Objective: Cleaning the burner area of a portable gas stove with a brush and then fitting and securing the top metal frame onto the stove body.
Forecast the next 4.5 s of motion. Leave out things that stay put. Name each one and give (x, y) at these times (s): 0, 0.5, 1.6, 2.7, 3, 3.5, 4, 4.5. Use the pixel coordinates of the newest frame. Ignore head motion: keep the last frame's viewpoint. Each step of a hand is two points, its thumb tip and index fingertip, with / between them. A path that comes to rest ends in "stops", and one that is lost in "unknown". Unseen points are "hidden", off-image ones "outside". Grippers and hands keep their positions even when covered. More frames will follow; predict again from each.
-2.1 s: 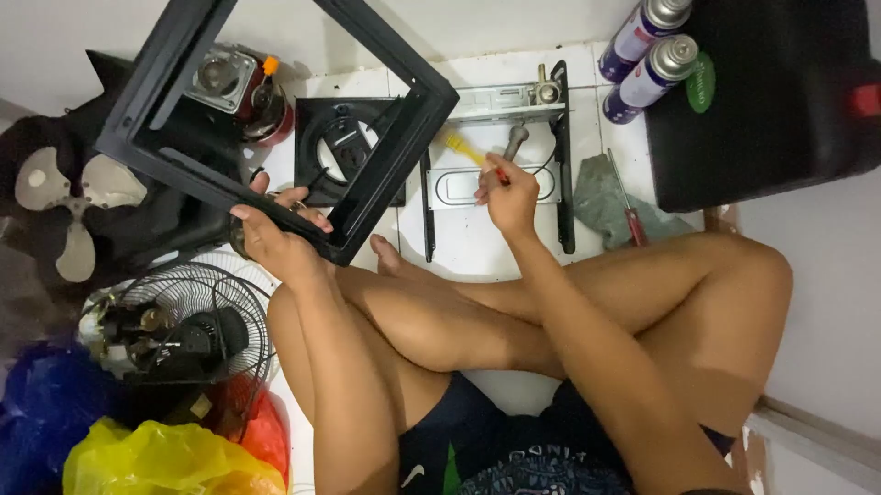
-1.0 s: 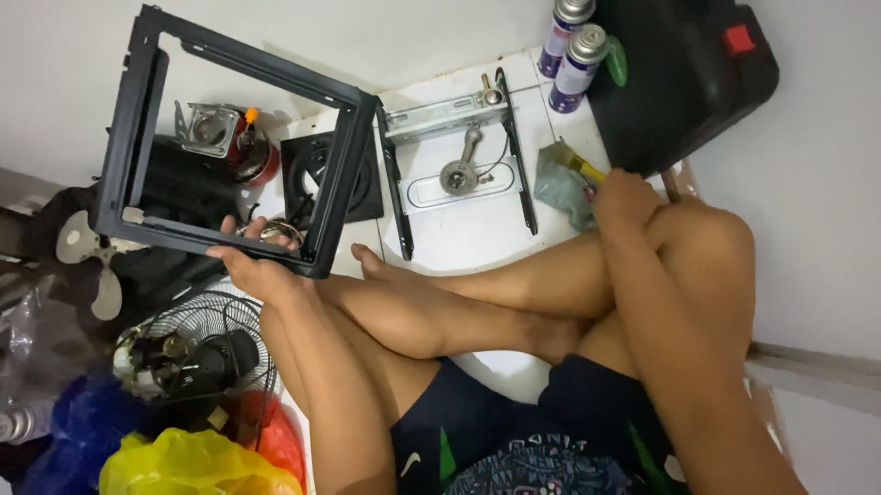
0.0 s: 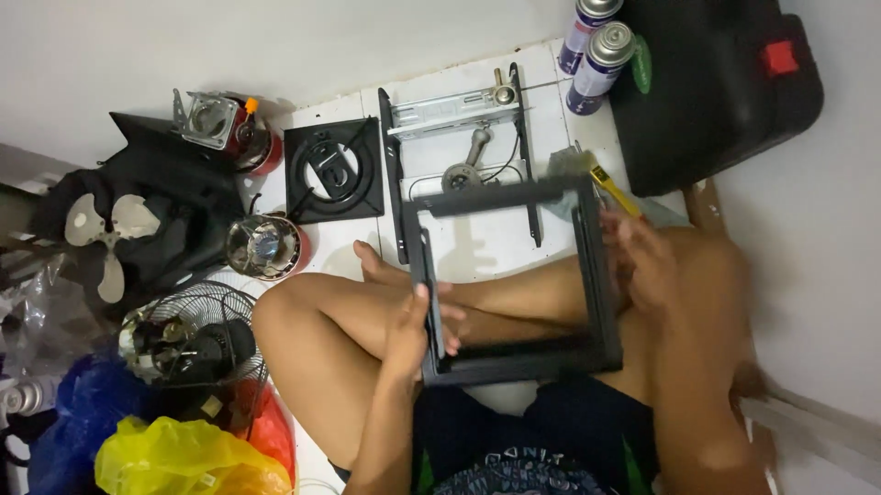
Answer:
black square metal top frame: (512, 282) (498, 349) (492, 337) stops
left hand: (413, 288)/(444, 289) (412, 345)/(427, 351) (373, 159)/(373, 145) (376, 143)/(365, 117) (378, 151)/(369, 96) (383, 153)/(377, 101) (388, 153)/(378, 105) (388, 153)/(379, 108)
right hand: (622, 221)/(602, 215) (592, 334)/(593, 355) (524, 166)/(526, 155) (517, 181)/(520, 149) (519, 163)/(526, 119) (506, 128)/(499, 107) (503, 131)/(496, 109) (495, 119)/(494, 108)

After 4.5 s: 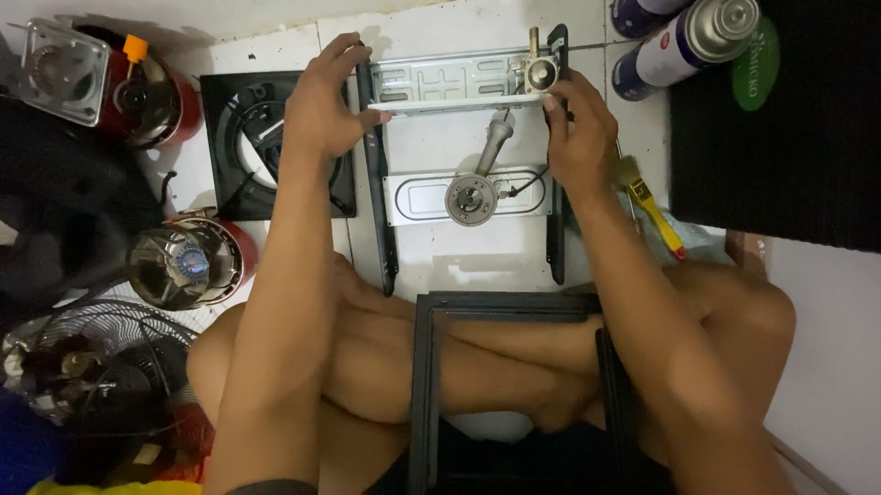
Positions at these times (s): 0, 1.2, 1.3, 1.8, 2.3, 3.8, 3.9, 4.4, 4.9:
left hand: (380, 125)/(369, 54) (382, 122)/(377, 84) (380, 121)/(378, 86) (381, 120)/(376, 86) (379, 119)/(376, 92) (383, 118)/(378, 85) (383, 118)/(378, 88) (382, 127)/(382, 94) (374, 128)/(383, 81)

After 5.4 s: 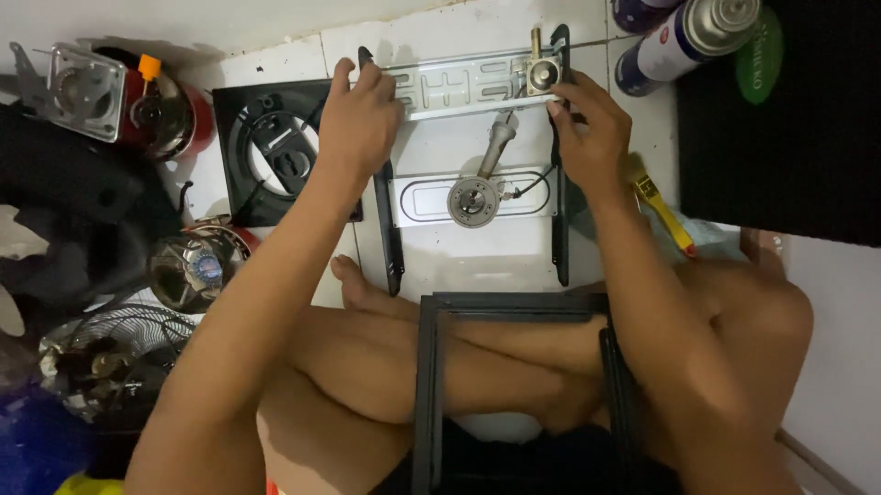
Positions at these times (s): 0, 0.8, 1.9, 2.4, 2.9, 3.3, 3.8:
left hand: (392, 107)/(388, 111) (378, 107)/(391, 113) (375, 105)/(391, 111) (372, 103)/(384, 113) (373, 106)/(384, 114) (346, 158)/(332, 117) (373, 188)/(363, 174)
right hand: (549, 108)/(552, 89) (548, 114)/(552, 92) (546, 111)/(547, 90) (545, 109)/(546, 87) (548, 107)/(551, 84) (554, 108)/(573, 72) (560, 129)/(563, 104)

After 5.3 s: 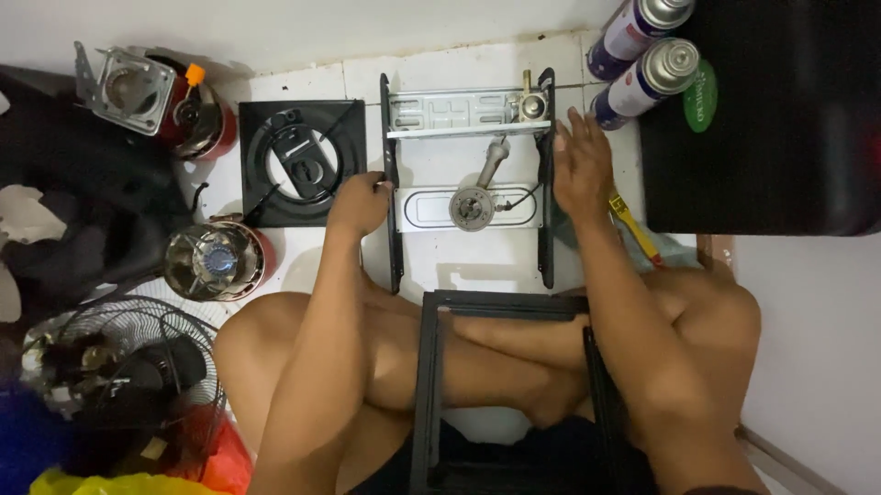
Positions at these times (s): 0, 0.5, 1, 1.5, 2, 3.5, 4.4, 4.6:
portable gas stove body with burner: (471, 179) (471, 179) (471, 179) (471, 179) (475, 179) (484, 170) stops
left hand: (384, 183)/(381, 179) (386, 185)/(381, 179) (386, 186)/(383, 181) (387, 183)/(384, 176) (395, 177)/(386, 179) (396, 150)/(394, 151) (387, 134)/(385, 132) (389, 142)/(389, 135)
right hand: (558, 140)/(557, 122) (574, 140)/(567, 135) (569, 135)/(577, 128) (583, 141)/(566, 124) (580, 124)/(567, 141) (586, 110)/(560, 126) (600, 136)/(559, 129) (609, 114)/(573, 121)

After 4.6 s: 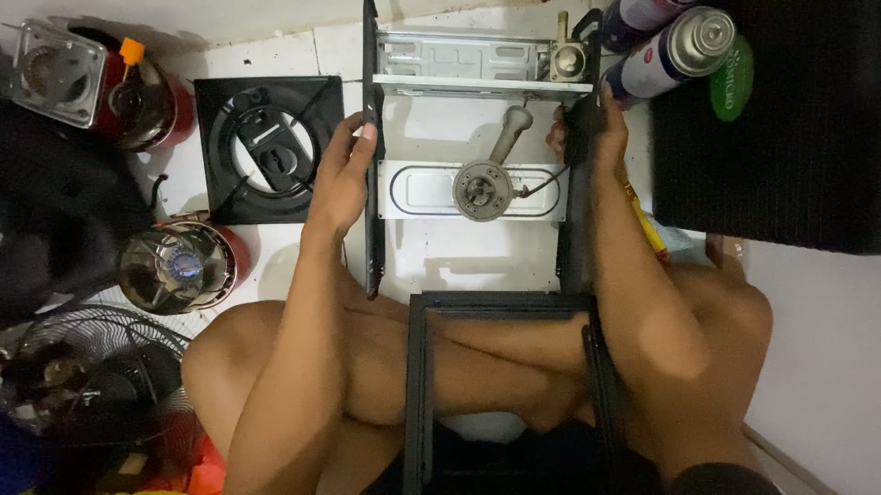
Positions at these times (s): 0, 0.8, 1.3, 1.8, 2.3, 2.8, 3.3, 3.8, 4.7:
right hand: (615, 91)/(573, 97) (596, 80)/(559, 96) (592, 84)/(558, 113) (595, 90)/(566, 108) (617, 81)/(556, 107) (593, 100)/(566, 105) (617, 86)/(554, 112) (624, 80)/(558, 111) (595, 94)/(564, 114)

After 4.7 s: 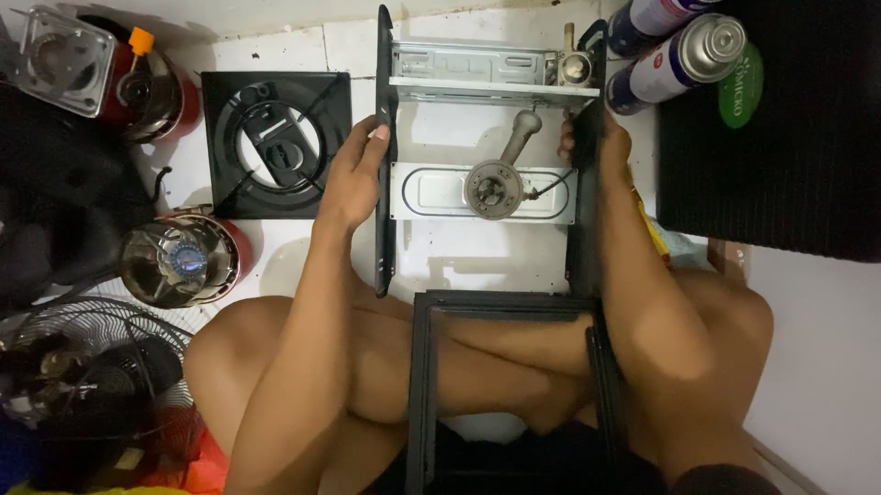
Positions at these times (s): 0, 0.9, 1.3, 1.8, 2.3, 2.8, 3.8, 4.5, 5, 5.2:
portable gas stove body with burner: (486, 153) (484, 151) (488, 158) (518, 259) (513, 330) (565, 263) (521, 233) (523, 250) (503, 247) (500, 248)
left hand: (381, 120)/(376, 118) (378, 132)/(374, 120) (348, 121)/(358, 123) (378, 138)/(384, 138) (434, 183)/(438, 184) (328, 225)/(350, 188) (543, 294)/(609, 250) (542, 290)/(615, 262) (563, 314)/(614, 288) (576, 314)/(605, 287)
right hand: (602, 95)/(570, 115) (635, 90)/(563, 111) (668, 107)/(643, 99) (838, 200)/(670, 143) (781, 360)/(663, 335) (735, 318)/(694, 309) (674, 247)/(630, 221) (580, 294)/(651, 206) (550, 292)/(583, 237) (547, 288)/(578, 242)

